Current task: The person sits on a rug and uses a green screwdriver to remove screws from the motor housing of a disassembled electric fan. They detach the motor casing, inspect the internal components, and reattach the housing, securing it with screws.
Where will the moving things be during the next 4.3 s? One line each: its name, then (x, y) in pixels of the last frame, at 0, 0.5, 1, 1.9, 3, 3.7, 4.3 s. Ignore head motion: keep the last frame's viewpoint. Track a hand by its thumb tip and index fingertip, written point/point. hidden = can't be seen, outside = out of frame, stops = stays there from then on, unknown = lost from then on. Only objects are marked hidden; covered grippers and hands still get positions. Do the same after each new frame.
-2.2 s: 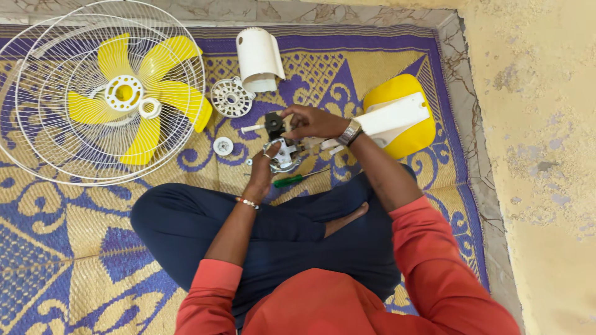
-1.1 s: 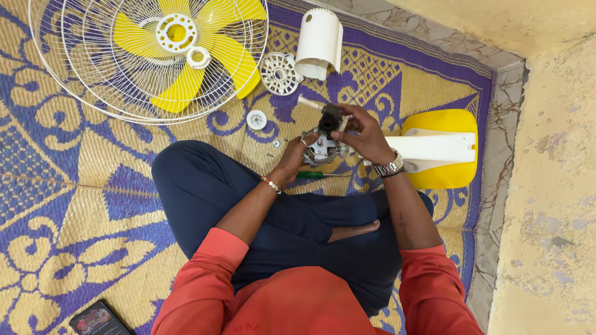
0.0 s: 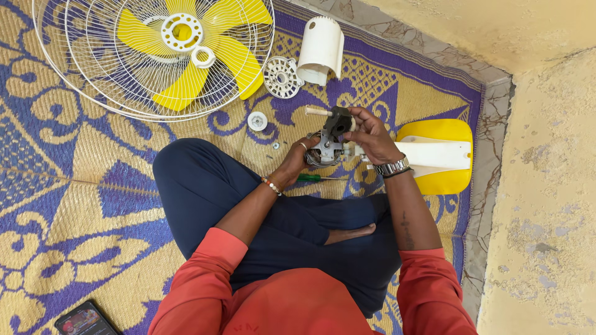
black gearbox with white pin: (339, 122) (333, 129) (327, 151) (331, 173) (334, 173) (332, 168) (329, 172)
left hand: (314, 138)/(320, 145) (305, 135)/(321, 139) (302, 138)/(313, 138) (320, 149)/(326, 146) (326, 173)/(323, 142) stops
right hand: (347, 135)/(345, 113) (339, 143)/(336, 119) (340, 160)/(336, 144) (343, 182)/(337, 160) (348, 181)/(359, 159) (326, 184)/(345, 153) (370, 179)/(374, 173)

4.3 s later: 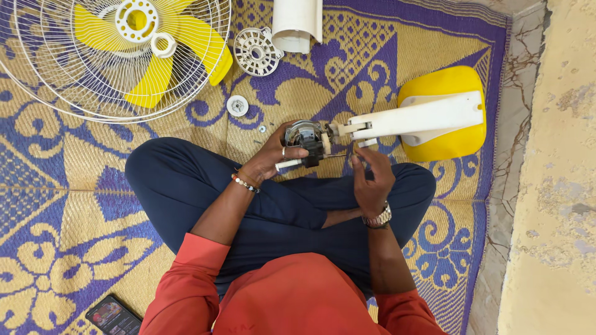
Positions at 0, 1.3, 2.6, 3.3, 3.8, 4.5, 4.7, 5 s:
left hand: (306, 153)/(304, 124) (306, 157)/(304, 125) (307, 157)/(296, 121) (309, 162)/(300, 122) stops
right hand: (355, 158)/(359, 150) (335, 149)/(327, 134) (311, 169)/(313, 135) (321, 171)/(329, 133) (310, 172)/(311, 141) (312, 174)/(322, 140) (311, 174)/(315, 145) (312, 173)/(313, 145)

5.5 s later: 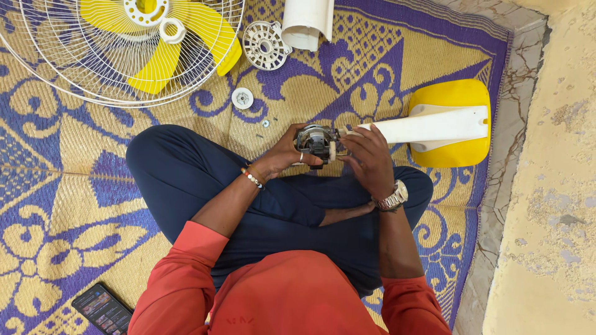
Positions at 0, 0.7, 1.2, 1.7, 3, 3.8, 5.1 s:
white and yellow fan stand: (439, 126) (445, 127) (444, 128) (440, 124) (417, 113) (442, 119) (467, 126)
left hand: (319, 164)/(310, 127) (318, 163)/(311, 129) (319, 165)/(310, 128) (320, 165)/(310, 127) (321, 172)/(305, 127) (321, 168)/(313, 129) (324, 146)/(322, 123)
right hand: (340, 159)/(342, 139) (340, 152)/(339, 141) (339, 151)/(339, 138) (318, 174)/(323, 144) (316, 175)/(325, 153) (312, 172)/(339, 146) (329, 163)/(338, 152)

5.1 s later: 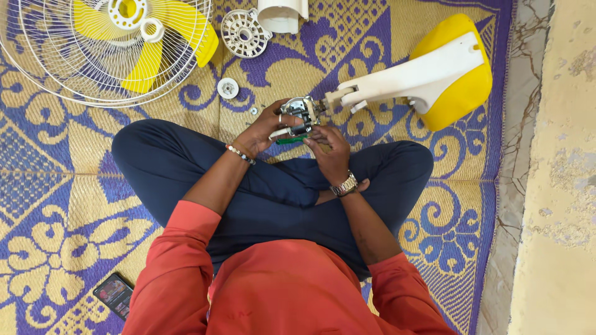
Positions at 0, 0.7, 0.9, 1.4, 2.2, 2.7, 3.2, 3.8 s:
white and yellow fan stand: (433, 76) (433, 63) stops
left hand: (297, 122)/(298, 102) (297, 107)/(300, 102) stops
right hand: (307, 140)/(313, 127) (303, 129)/(313, 114) (303, 128)/(314, 115) (303, 129)/(314, 117) stops

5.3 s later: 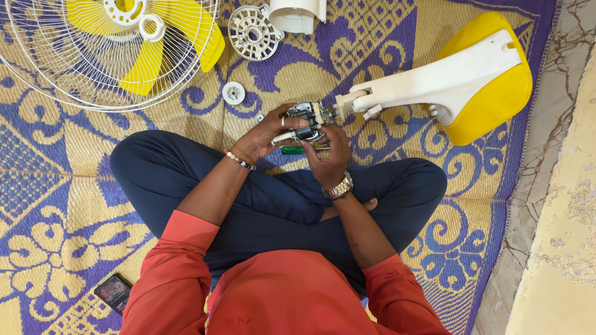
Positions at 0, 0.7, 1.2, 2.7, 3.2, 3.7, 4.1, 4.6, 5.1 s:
metal fan motor: (304, 116) (305, 117) (305, 117) (294, 127) (280, 130) (278, 126) (281, 129) (279, 131) (294, 129)
black gearbox with white pin: (307, 129) (308, 131) (308, 131) (302, 142) (295, 148) (292, 146) (296, 150) (293, 151) (299, 143)
white and yellow fan stand: (464, 79) (465, 80) (464, 79) (419, 91) (404, 95) stops
left hand: (302, 123)/(306, 109) (303, 125)/(305, 109) (303, 126)/(305, 109) (301, 148)/(292, 112) (294, 147)/(293, 113) (292, 149)/(296, 117) (296, 151)/(293, 113) (294, 152)/(293, 113) (297, 148)/(298, 112)
right hand: (303, 141)/(322, 128) (303, 141)/(321, 131) (303, 142)/(321, 133) (282, 108)/(284, 105) (246, 114)/(240, 110) (254, 100)/(253, 100) (254, 112)/(249, 106) (255, 112)/(254, 110) (259, 64)/(258, 61)

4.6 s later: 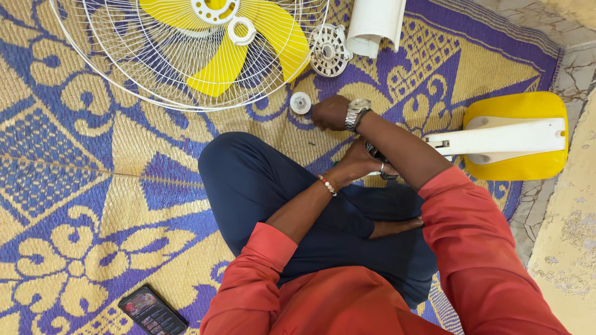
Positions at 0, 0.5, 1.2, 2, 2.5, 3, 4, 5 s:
metal fan motor: (375, 151) (389, 151) stops
white and yellow fan stand: (505, 138) (505, 138) (521, 144) stops
small metal screw: hidden (378, 89) (426, 176) (411, 168) (408, 166) (407, 161) stops
left hand: (396, 173)/(390, 136) (398, 169)/(389, 135) (392, 170)/(377, 137) stops
right hand: (322, 126)/(322, 124) (380, 89)/(378, 85) (428, 177)/(436, 176) (414, 170)/(415, 165) (412, 170)/(415, 164) stops

